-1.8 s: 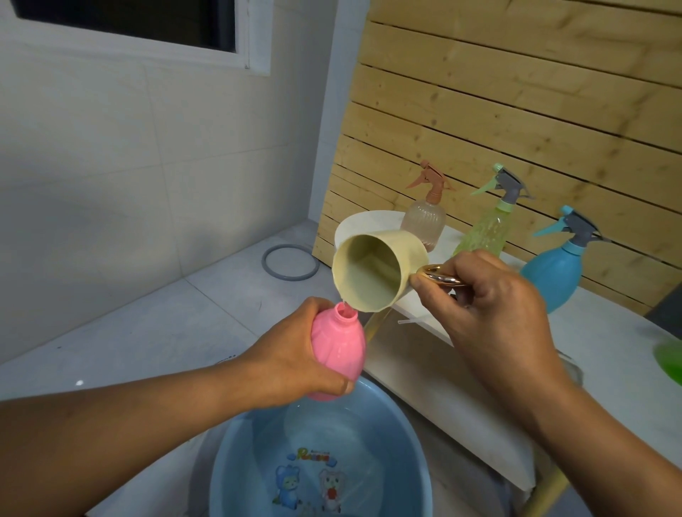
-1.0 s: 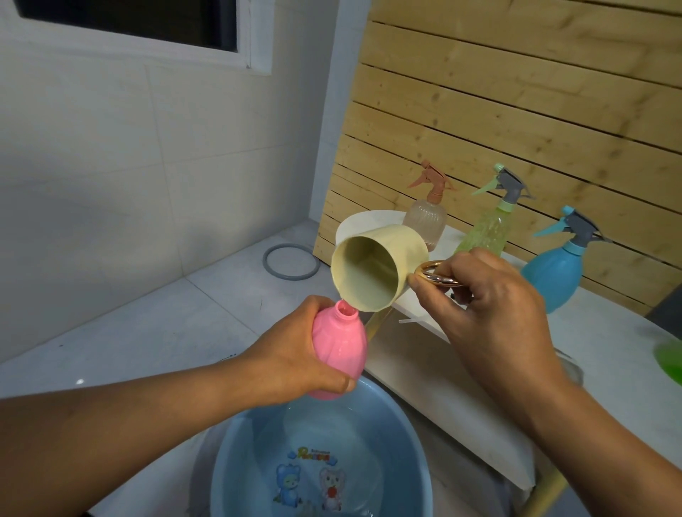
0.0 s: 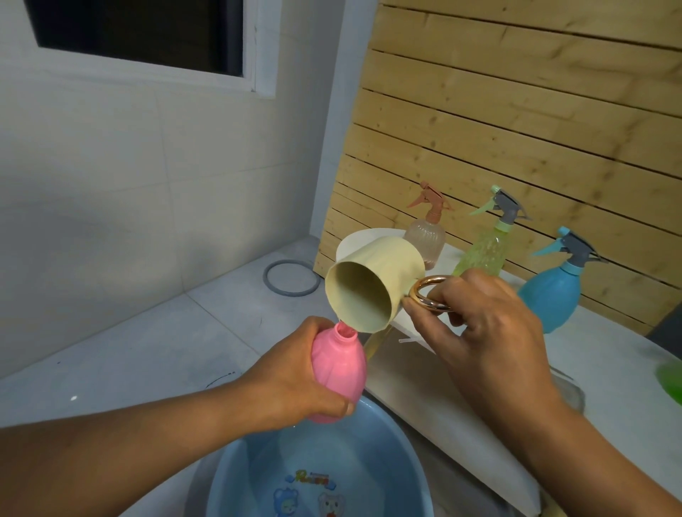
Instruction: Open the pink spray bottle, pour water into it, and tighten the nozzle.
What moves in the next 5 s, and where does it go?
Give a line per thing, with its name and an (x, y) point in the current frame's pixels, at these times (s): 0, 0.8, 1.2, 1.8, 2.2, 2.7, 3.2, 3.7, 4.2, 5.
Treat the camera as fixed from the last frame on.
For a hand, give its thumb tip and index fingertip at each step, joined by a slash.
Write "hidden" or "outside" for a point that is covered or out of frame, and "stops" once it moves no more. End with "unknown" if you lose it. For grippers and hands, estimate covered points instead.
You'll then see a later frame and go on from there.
pink spray bottle body: (338, 370) (340, 365) (343, 367) (313, 389) (298, 429) (309, 428) (296, 425) (291, 425) (307, 419) (314, 408)
cream mug with ring handle: (374, 284) (376, 273) (382, 275) (377, 331) (345, 404) (362, 463) (349, 499) (340, 403) (351, 357) (359, 342)
left hand: (356, 411)/(344, 330) (358, 404)/(345, 326) (362, 408)/(350, 331) (335, 423)/(316, 351) (324, 467)/(300, 398) (326, 464)/(310, 396) (315, 463)/(298, 395) (310, 461)/(294, 395) (329, 458)/(308, 377) (341, 451)/(311, 364)
right hand: (409, 304)/(425, 310) (415, 301)/(439, 315) (430, 296)/(453, 332) (424, 337)/(406, 359) (378, 412)/(369, 434) (379, 465)/(380, 487) (364, 504)/(364, 513) (367, 405)/(379, 426) (391, 344)/(414, 375) (398, 333)/(422, 359)

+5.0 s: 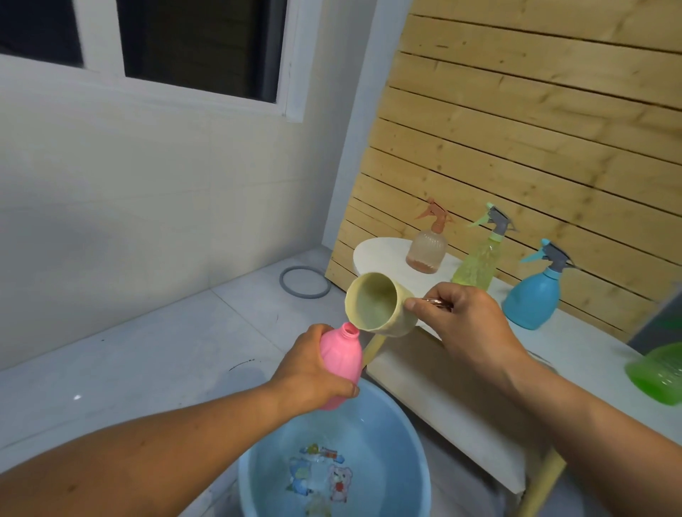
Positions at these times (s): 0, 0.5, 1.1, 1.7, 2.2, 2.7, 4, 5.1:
pink spray bottle body: (340, 362) (343, 362) (344, 362) (345, 361) (349, 358) (357, 357) (356, 355) (369, 358)
cream mug with ring handle: (380, 304) (383, 303) (382, 302) (383, 300) (395, 292) (403, 290) (405, 288) (425, 266)
left hand: (361, 393)/(337, 331) (362, 391)/(340, 331) (363, 391)/(341, 332) (366, 391)/(343, 330) (369, 389)/(348, 326) (379, 388)/(357, 326) (378, 385)/(356, 323) (393, 393)/(369, 333)
right hand: (409, 298)/(426, 317) (408, 298)/(423, 315) (406, 297)/(423, 312) (404, 295)/(420, 308) (426, 282)/(433, 306) (427, 288)/(442, 307) (437, 277)/(439, 301) (440, 280)/(442, 286)

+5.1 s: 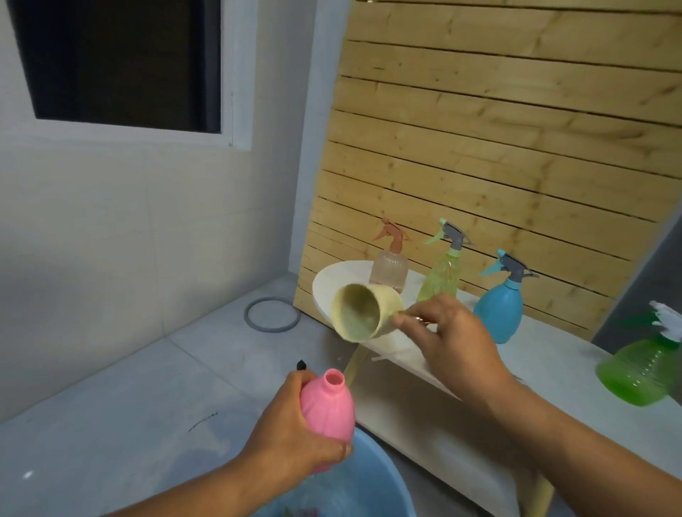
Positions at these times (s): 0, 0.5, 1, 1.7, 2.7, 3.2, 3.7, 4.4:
pink spray bottle body: (327, 414) (341, 389) (335, 370) (330, 370) (338, 361) (333, 377) (329, 371) (336, 366)
cream mug with ring handle: (367, 311) (356, 248) (335, 274) (328, 276) (331, 295) stops
black spray nozzle: hidden (433, 337) hidden hidden (434, 338) (423, 233) (370, 229) (324, 288)
left hand: (356, 454)/(326, 382) (365, 425)/(340, 358) (360, 401)/(335, 340) (354, 399)/(328, 339) (362, 391)/(335, 332) (359, 413)/(329, 347) (358, 411)/(325, 338) (363, 400)/(332, 327)
right hand: (395, 315)/(398, 321) (390, 265)/(385, 281) (366, 288)/(365, 301) (362, 287)/(366, 294) (429, 337)/(446, 335) (408, 224)/(422, 215) (358, 222)/(368, 202) (323, 315)/(315, 265)

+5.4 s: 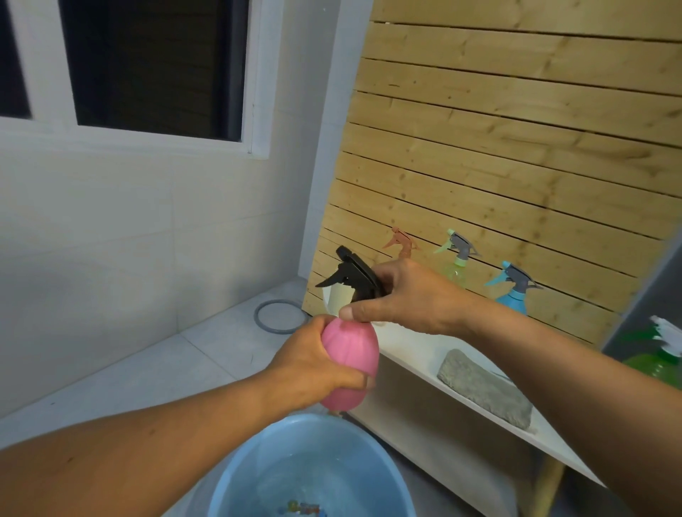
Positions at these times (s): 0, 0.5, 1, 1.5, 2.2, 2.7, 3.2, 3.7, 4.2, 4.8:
pink spray bottle body: (350, 359) (347, 346) (341, 323) (348, 325) (352, 330) (353, 334) (351, 330) (346, 319) (352, 318) (405, 317)
black spray nozzle: (356, 276) (357, 270) (359, 257) (370, 254) (369, 271) (353, 260) (364, 254) (359, 248) (364, 242) (418, 241)
left hand: (372, 385)/(349, 321) (374, 370)/(342, 308) (381, 343)/(330, 299) (377, 349)/(341, 291) (383, 353)/(352, 293) (380, 356)/(355, 298) (381, 350)/(341, 291) (381, 333)/(331, 287) (395, 334)/(341, 280) (427, 342)/(390, 279)
right hand: (340, 314)/(366, 307) (336, 307)/(354, 299) (338, 284)/(354, 269) (387, 290)/(387, 246) (359, 287)/(375, 270) (347, 294)/(356, 273) (344, 290)/(355, 275) (338, 281)/(339, 277) (345, 272)/(344, 268) (403, 273)/(404, 260)

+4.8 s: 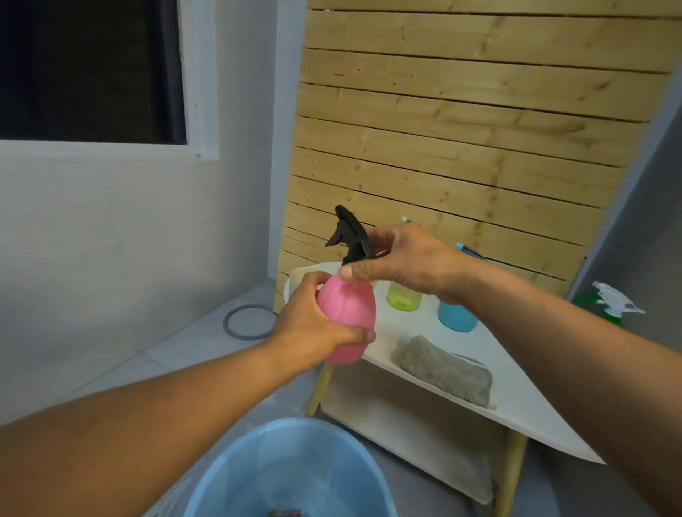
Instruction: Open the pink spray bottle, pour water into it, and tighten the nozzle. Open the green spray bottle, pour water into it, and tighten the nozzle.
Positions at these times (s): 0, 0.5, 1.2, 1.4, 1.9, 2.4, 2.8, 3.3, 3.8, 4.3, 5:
pink spray bottle body: (347, 313) (421, 292) (515, 299) (525, 305) (529, 320) (527, 329) (529, 330) stops
black spray nozzle: (352, 235) (424, 219) (522, 236) (533, 246) (536, 266) (534, 277) (535, 278) stops
green ribbed spray bottle body: (611, 319) (611, 319) (611, 319) (611, 319) (611, 319) (611, 319) (611, 319) (599, 328) (648, 305) (503, 286) (301, 328)
white spray nozzle with green trigger: (614, 300) (614, 300) (614, 300) (614, 300) (614, 300) (614, 300) (614, 300) (607, 286) (644, 247) (519, 211) (334, 241)
left hand: (376, 336)/(337, 275) (456, 309)/(405, 262) (502, 321)/(493, 279) (504, 326)/(493, 291) (509, 341)/(508, 310) (509, 349)/(506, 318) (513, 352)/(510, 320) (512, 339)/(503, 306) (514, 322)/(506, 288) (509, 320)/(483, 264) (331, 350)/(318, 291)
right hand: (340, 269)/(345, 254) (423, 229)/(432, 229) (532, 242)/(531, 241) (544, 252)/(539, 249) (543, 273)/(541, 269) (539, 284)/(541, 282) (543, 286)/(541, 283) (601, 307)/(599, 294) (634, 265)/(637, 258) (492, 239)/(493, 234) (324, 282)/(346, 273)

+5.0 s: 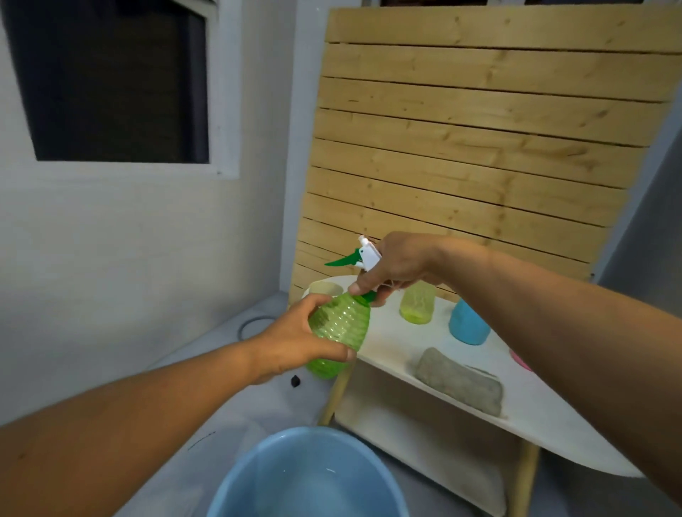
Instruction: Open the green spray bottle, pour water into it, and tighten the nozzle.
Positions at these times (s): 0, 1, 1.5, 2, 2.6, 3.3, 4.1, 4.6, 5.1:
cream mug with ring handle: (323, 290) (323, 290) (323, 290) (323, 290) (323, 290) (323, 304) (308, 321) (310, 414) (329, 476)
green ribbed spray bottle body: (337, 334) (326, 338) (319, 350) (313, 381) (310, 398) (302, 400) (288, 411) (282, 430) (292, 438)
white spray nozzle with green trigger: (367, 259) (351, 261) (376, 245) (457, 308) (452, 360) hidden hidden (451, 359) (451, 359)
left hand: (355, 357)/(340, 303) (337, 342)/(327, 313) (315, 343)/(336, 344) (322, 414)/(319, 358) (311, 433)/(312, 373) (300, 427)/(307, 373) (285, 445)/(293, 386) (274, 465)/(283, 407) (289, 470)/(295, 414)
right hand: (348, 295)/(366, 287) (345, 294)/(349, 281) (363, 279)/(364, 261) (436, 312)/(449, 318) (439, 342)/(471, 353) (343, 296)/(347, 310) (333, 323)/(337, 338) (337, 416)/(345, 429) (349, 471)/(349, 470)

